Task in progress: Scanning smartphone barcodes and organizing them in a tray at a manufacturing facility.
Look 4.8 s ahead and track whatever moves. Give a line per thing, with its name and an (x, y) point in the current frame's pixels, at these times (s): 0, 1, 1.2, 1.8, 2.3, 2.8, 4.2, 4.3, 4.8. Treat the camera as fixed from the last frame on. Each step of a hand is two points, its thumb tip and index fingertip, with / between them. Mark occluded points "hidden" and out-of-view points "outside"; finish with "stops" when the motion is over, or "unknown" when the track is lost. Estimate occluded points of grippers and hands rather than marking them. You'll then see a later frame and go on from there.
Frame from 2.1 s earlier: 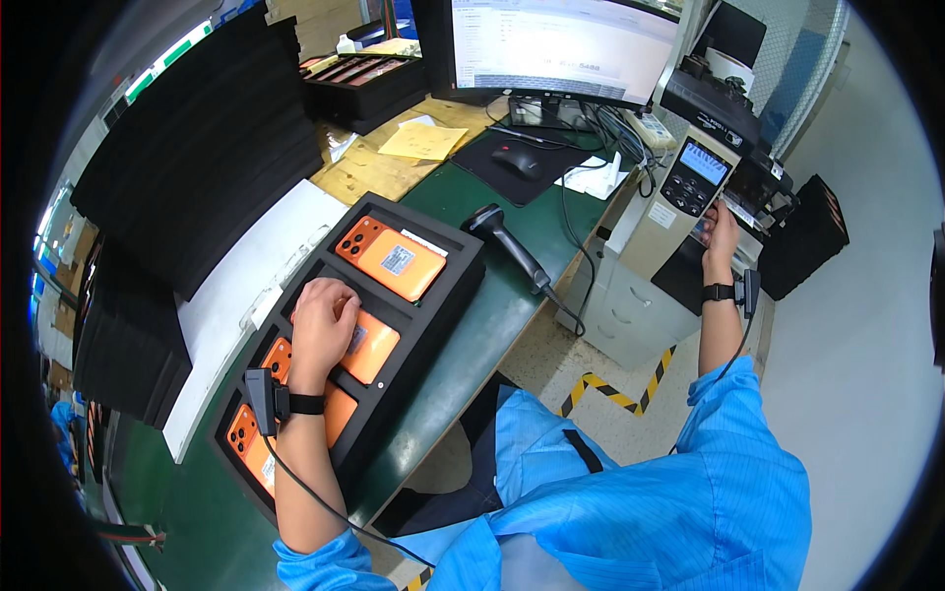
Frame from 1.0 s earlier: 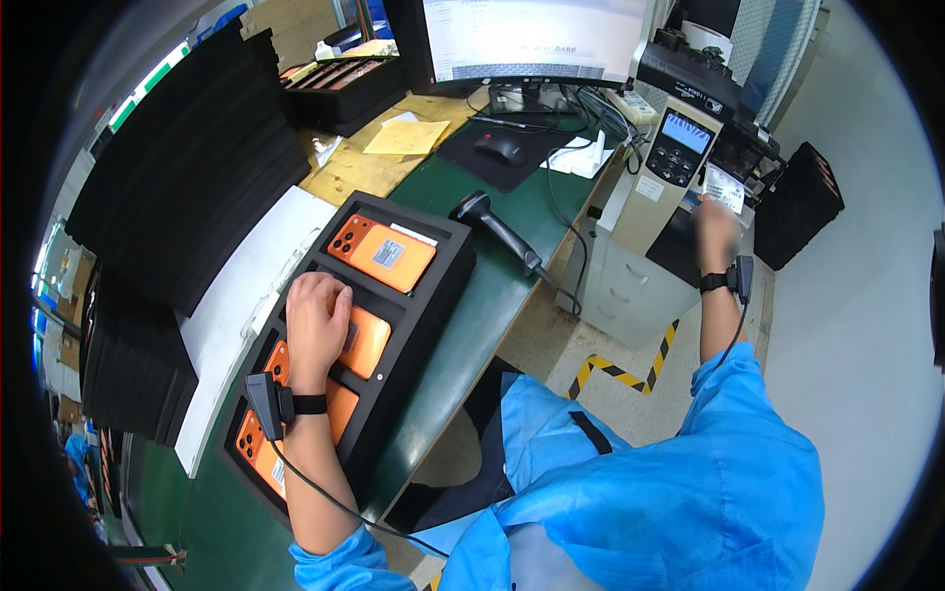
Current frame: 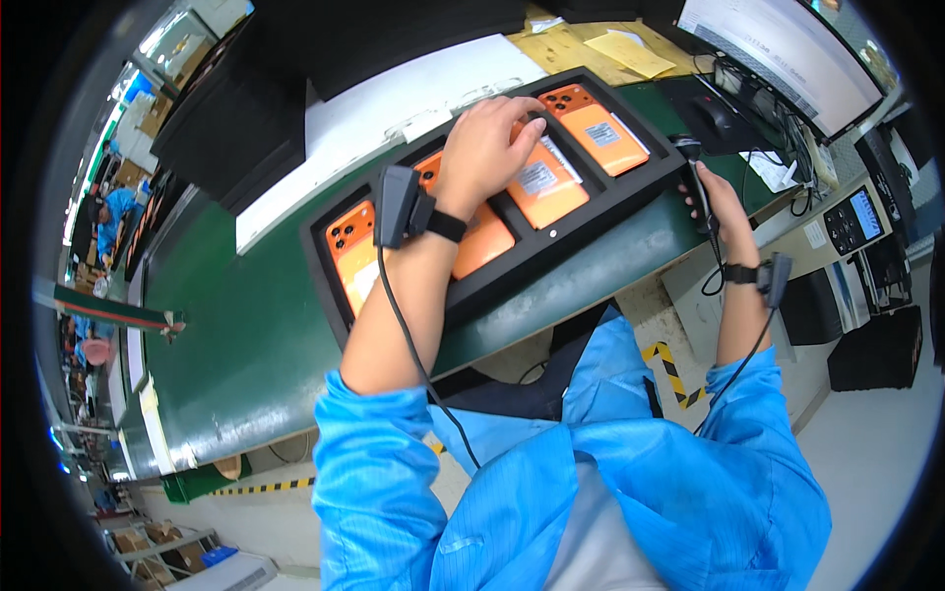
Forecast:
black barcode scanner: (698, 185) (506, 223) (620, 149) (693, 164) stops
orange smartphone: (472, 229) (472, 229) (466, 219) (458, 228) (452, 226) stops
left hand: (543, 128)/(540, 116) (461, 157)/(462, 139) (469, 164)/(466, 162) (468, 182)/(464, 182) stops
right hand: (703, 165)/(696, 174) (534, 184)/(503, 231) (652, 134)/(612, 146) (688, 167)/(684, 179) (693, 160)/(686, 156) (732, 179)/(717, 170) (848, 266)/(842, 261) (846, 267)/(840, 262) (843, 281)/(836, 278)

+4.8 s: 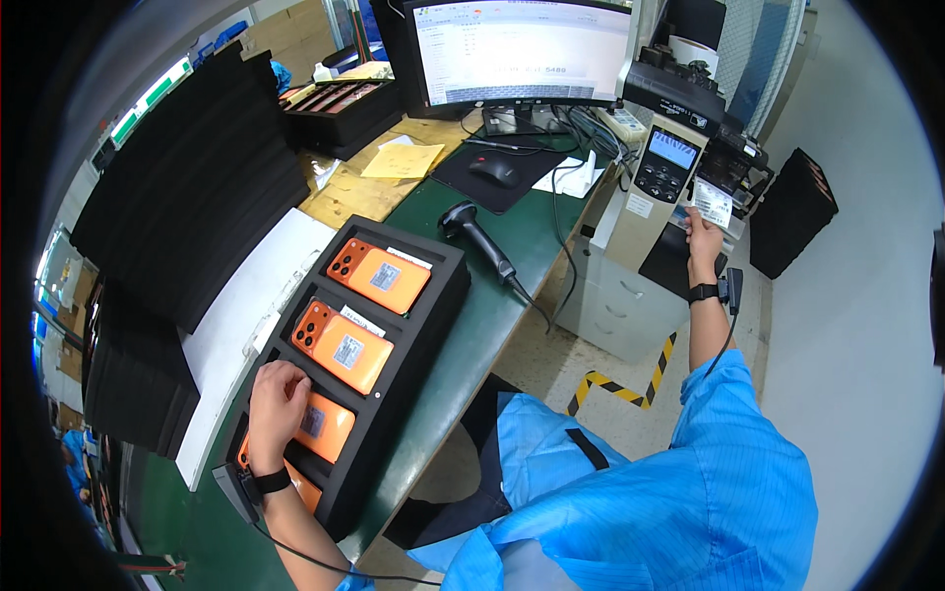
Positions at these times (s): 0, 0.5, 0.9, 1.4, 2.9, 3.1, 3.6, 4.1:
black barcode scanner: (478, 239) (478, 239) (478, 239) (478, 239) (412, 258) (500, 231) (487, 237) (488, 234)
orange smartphone: (313, 420) (303, 429) (290, 437) (300, 424) stops
white barcode label: (712, 202) (505, 213) (337, 406) stops
left hand: (305, 385)/(300, 383) (282, 382)/(277, 379) (269, 411)/(268, 407) (290, 406)/(287, 395) (239, 442)/(225, 433) (258, 445)/(256, 442) (273, 456)/(269, 455) (287, 462)/(279, 466)
right hand: (694, 207)/(686, 211) (531, 246)/(518, 255) (340, 383)/(363, 380) (416, 258)/(411, 232) (417, 273)/(417, 260) (497, 237)/(496, 240) (510, 228)/(504, 232) (518, 220)/(510, 232)

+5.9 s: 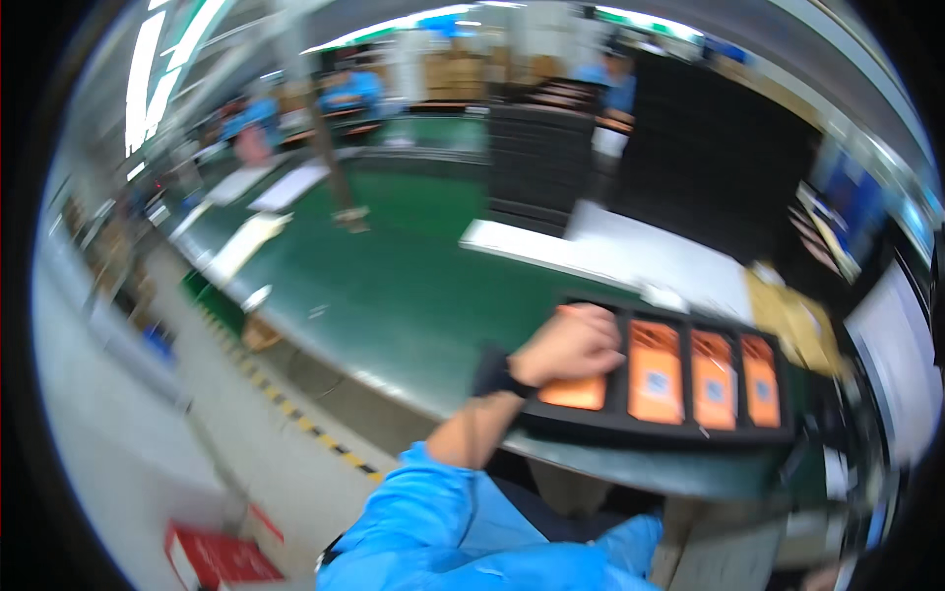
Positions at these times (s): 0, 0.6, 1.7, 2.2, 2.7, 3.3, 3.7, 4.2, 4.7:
black foam tray of phones: (657, 375) (657, 375) (657, 375) (657, 375) (622, 374) (555, 294) (450, 121) (501, 65) (533, 94)
orange smartphone: (713, 380) (713, 380) (713, 380) (713, 380) (662, 377) (643, 289) (550, 82) hidden hidden
orange smartphone: (654, 372) (654, 372) (654, 372) (654, 372) (597, 379) (533, 292) (452, 104) hidden hidden
orange smartphone: (579, 369) (559, 364) (562, 354) (569, 358) (501, 371) (378, 303) (335, 166) (479, 60) hidden
white barcode label: (725, 382) (725, 382) (725, 382) (725, 382) (686, 383) (670, 289) hidden hidden hidden
white barcode label: hidden (842, 568) (608, 372) (608, 372) (552, 387) (443, 311) (391, 135) hidden hidden
left hand: (630, 358)/(621, 352) (584, 352)/(580, 354) (576, 319)/(579, 318) (536, 367)/(532, 325) (468, 400)/(477, 393) (341, 368)/(370, 342) (326, 201)/(345, 177) (489, 64)/(497, 61) (544, 87)/(541, 101)

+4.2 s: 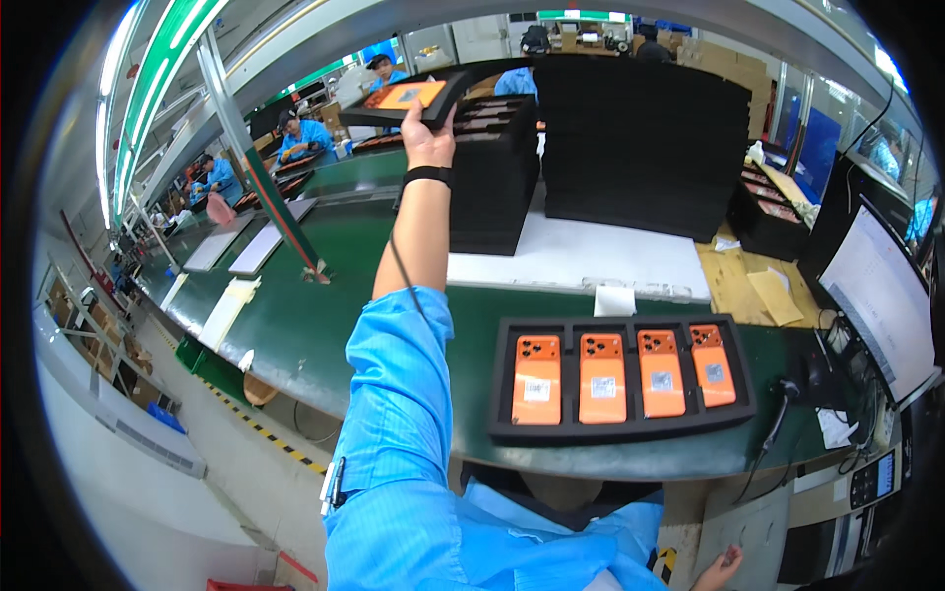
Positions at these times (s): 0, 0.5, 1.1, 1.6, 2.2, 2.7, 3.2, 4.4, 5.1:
black barcode scanner: (781, 409) (781, 409) (783, 409) (748, 392) (762, 400) (768, 406) stops
black foam tray of phones: (428, 95) (469, 113) (473, 118) (473, 118) (473, 118) (473, 118) (473, 118) hidden hidden
left hand: (410, 102)/(419, 96) (471, 109)/(474, 122) (526, 177)/(523, 192) (682, 366)/(682, 354) (669, 430)/(673, 413) (733, 421)/(734, 407) (730, 421)/(734, 413) (714, 405)/(723, 398) (713, 403)/(725, 396)
right hand: (723, 556)/(735, 547) (729, 536)/(739, 527) (775, 422)/(783, 415) (767, 386)/(740, 392) (760, 394)/(752, 402) (792, 400)/(782, 387) (810, 494)/(809, 484) (867, 516)/(863, 509) (857, 519)/(853, 516)

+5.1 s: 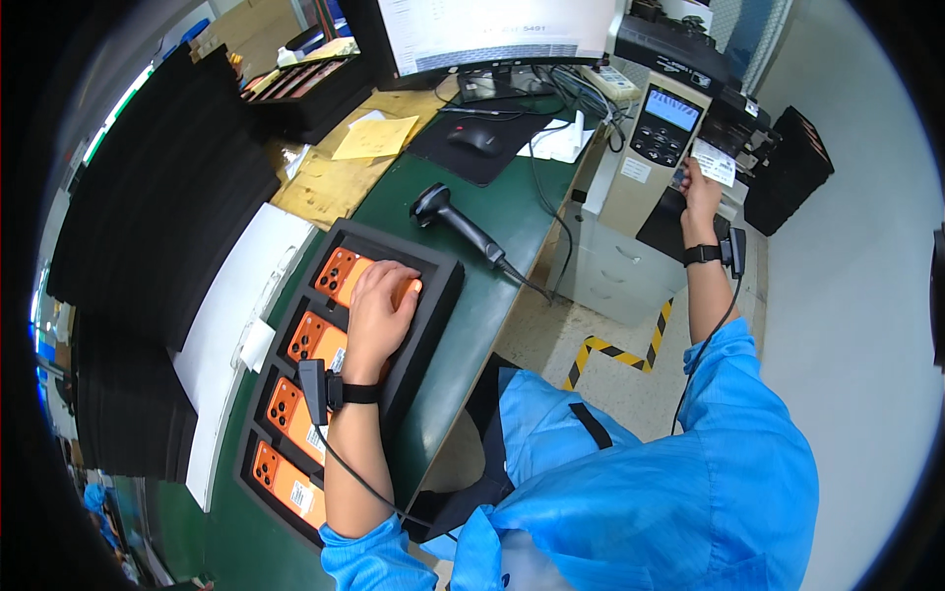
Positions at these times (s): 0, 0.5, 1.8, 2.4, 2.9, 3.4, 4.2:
black barcode scanner: (458, 222) (458, 222) (416, 311) (365, 379) (469, 224) stops
orange smartphone: (319, 346) (319, 346) (341, 356) (358, 365) (350, 363) (342, 363) (342, 366)
white barcode label: (713, 163) (713, 166) hidden (406, 266) stops
left hand: (411, 294)/(412, 275) (413, 296)/(411, 280) (319, 320)/(320, 316) (326, 341)/(320, 312) (351, 349)/(347, 320) (356, 349)/(354, 337) (352, 348)/(349, 339)
right hand: (692, 158)/(684, 161) (691, 173)/(686, 178) (427, 281)/(410, 306) (361, 355)/(370, 375) (470, 209)/(472, 226) (483, 204)/(471, 209) (482, 203)/(473, 203)

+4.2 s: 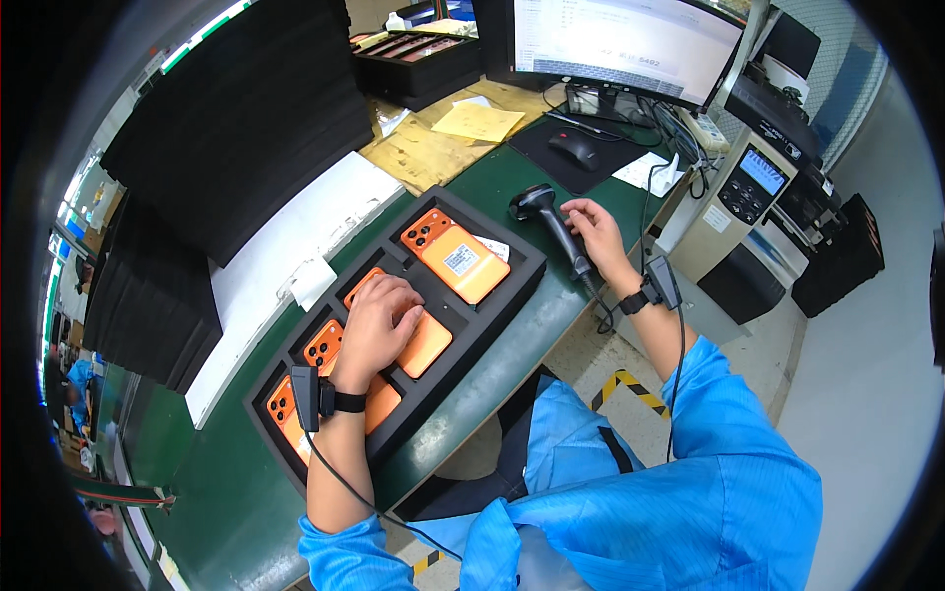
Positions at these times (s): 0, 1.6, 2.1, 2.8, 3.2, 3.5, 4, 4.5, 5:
white barcode label: hidden (785, 229) (785, 229) (785, 229) (785, 229) (785, 229) (792, 240) (779, 273) (398, 297)
right hand: (572, 212)/(563, 209) (570, 161)/(566, 142) unknown

